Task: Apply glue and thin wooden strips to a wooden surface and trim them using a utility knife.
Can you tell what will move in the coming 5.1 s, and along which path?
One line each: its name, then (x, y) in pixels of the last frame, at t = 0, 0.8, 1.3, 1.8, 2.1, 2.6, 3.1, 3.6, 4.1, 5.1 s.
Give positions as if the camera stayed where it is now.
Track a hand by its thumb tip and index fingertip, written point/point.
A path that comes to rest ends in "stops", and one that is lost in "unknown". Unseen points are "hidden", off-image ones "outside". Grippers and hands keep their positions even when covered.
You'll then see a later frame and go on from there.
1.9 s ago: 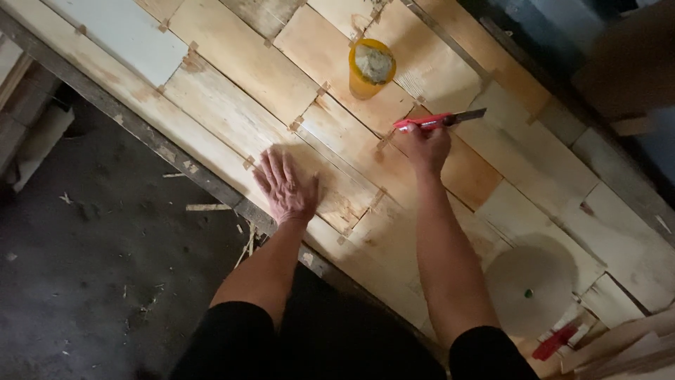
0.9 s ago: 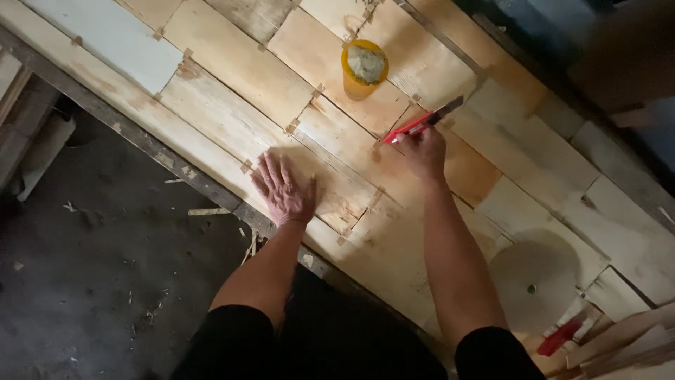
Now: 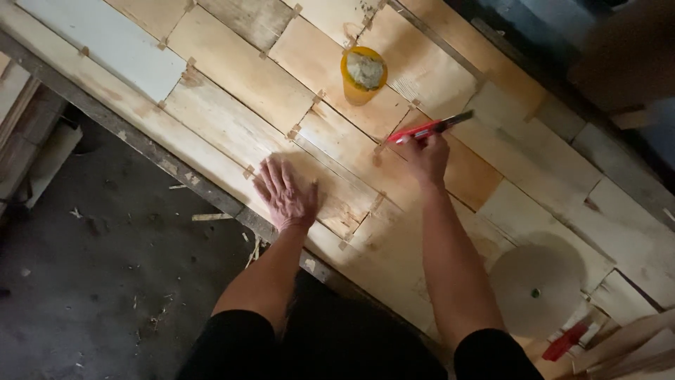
red utility knife: (429, 128) (437, 127) (425, 129) (417, 131) (414, 133) (411, 131) (409, 133) (420, 168) (419, 182) (477, 157)
right hand: (402, 137)/(411, 135) (404, 136)/(411, 135) (396, 144)/(404, 141) (394, 144)/(401, 143) (394, 144)/(401, 143) (392, 145)/(400, 145) (391, 151)/(401, 150) (398, 181)/(404, 179) (397, 191)/(402, 190) (446, 151)/(450, 154)

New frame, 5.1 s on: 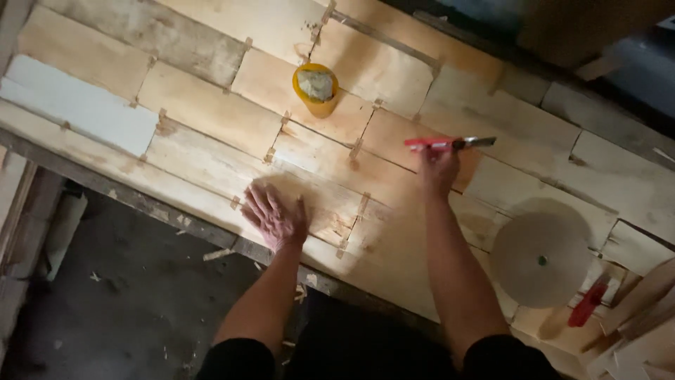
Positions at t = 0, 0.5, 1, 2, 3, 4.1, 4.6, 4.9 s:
red utility knife: (447, 144) (445, 94) (388, 39) (380, 33) (368, 18) (360, 23) (429, 96) (430, 199)
right hand: (416, 146)/(422, 147) (418, 100)/(427, 96) (385, 65)/(390, 53) (383, 61)/(393, 48) (347, 29)/(351, 28) (343, 34)/(348, 37) (407, 98)/(413, 97) (419, 199)/(412, 214)

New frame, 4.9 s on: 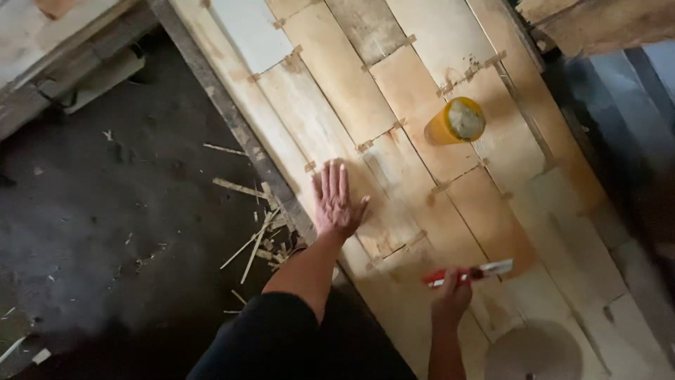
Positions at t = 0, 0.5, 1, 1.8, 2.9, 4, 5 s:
red utility knife: (467, 274) (458, 321) (432, 328) (395, 314) (413, 314) (411, 338) (411, 338)
large brown paper tape roll: (529, 361) (529, 361) (529, 361) (529, 361) (529, 361) (493, 345) (483, 341)
left hand: (368, 196)/(340, 165) (366, 197)/(340, 161) (346, 156)/(326, 116) (365, 234)/(389, 193) (363, 314)/(383, 290) (466, 260)/(490, 231) (468, 252)/(478, 213)
right hand: (455, 266)/(439, 273) (446, 317)/(430, 324) (424, 328)/(424, 328) (386, 324)/(404, 327) (411, 342)/(435, 340) (436, 345)/(475, 344) (430, 344)/(476, 333)

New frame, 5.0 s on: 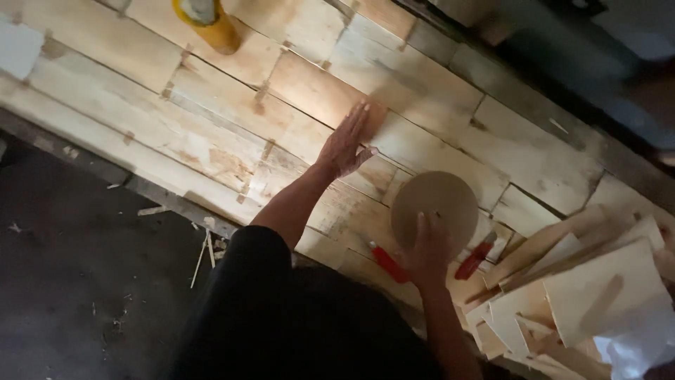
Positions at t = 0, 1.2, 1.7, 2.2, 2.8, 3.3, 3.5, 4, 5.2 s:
yellow cup with sponge: (207, 20) (202, 36) (276, 114) (277, 119) (298, 134) stops
left hand: (377, 147)/(362, 105) (230, 40)/(172, 19) (300, 127)/(240, 90) (305, 135)/(239, 103) (352, 229)/(346, 221) (393, 266)/(390, 254) (398, 269)/(397, 258) (421, 281)/(422, 261) (437, 272)/(478, 227)
right hand: (395, 248)/(423, 213) (396, 246)/(430, 209) (397, 245)/(431, 208) (397, 252)/(432, 214) (466, 273)/(475, 263) (468, 260)/(486, 256) (490, 257)/(496, 250) (496, 257)/(501, 257) (504, 273)/(506, 268)

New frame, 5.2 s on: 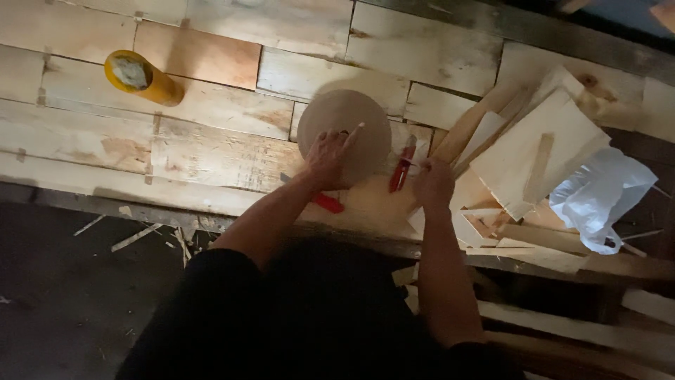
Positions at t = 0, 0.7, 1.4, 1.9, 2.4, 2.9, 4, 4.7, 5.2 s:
large brown paper tape roll: (344, 135) (339, 124) (334, 131) (334, 132) (335, 133) (333, 136) (333, 148) (334, 141) (325, 147)
left hand: (351, 185)/(359, 122) (339, 162)/(336, 90) (337, 176)/(337, 101) (336, 180)/(339, 108) (336, 181)/(341, 114) (332, 187)/(344, 124) (335, 185)/(337, 178) (347, 173)/(360, 153) (394, 167)/(395, 164)
right hand: (423, 168)/(424, 164) (425, 162)/(427, 158) (432, 142)/(422, 138) (385, 141)/(385, 145) (384, 144)/(385, 148) (403, 142)/(401, 141) (416, 146)/(414, 143) (403, 154)/(406, 148) (405, 165)/(407, 161)

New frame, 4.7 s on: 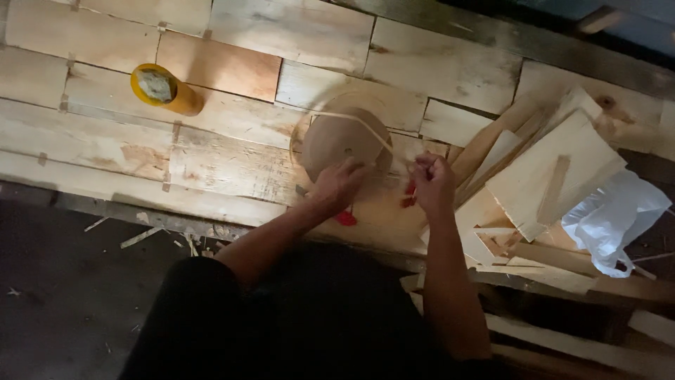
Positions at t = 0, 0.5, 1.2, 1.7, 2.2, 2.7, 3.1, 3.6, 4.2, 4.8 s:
left hand: (359, 183)/(373, 164) (407, 179)/(408, 176) (435, 186)/(434, 181) (502, 290)/(521, 271) (473, 246)/(505, 240) (499, 248)/(498, 230) (442, 229)/(443, 229) (346, 203)/(351, 203) (220, 197)/(229, 199) (223, 204)/(225, 200)
right hand: (415, 166)/(417, 160) (419, 179)/(421, 174) (485, 184)/(485, 185) (614, 243)/(612, 245) (578, 246)/(586, 237) (538, 241)/(564, 241) (454, 223)/(474, 220) (392, 228)/(398, 213) (369, 200)/(368, 195) (280, 158)/(270, 148)

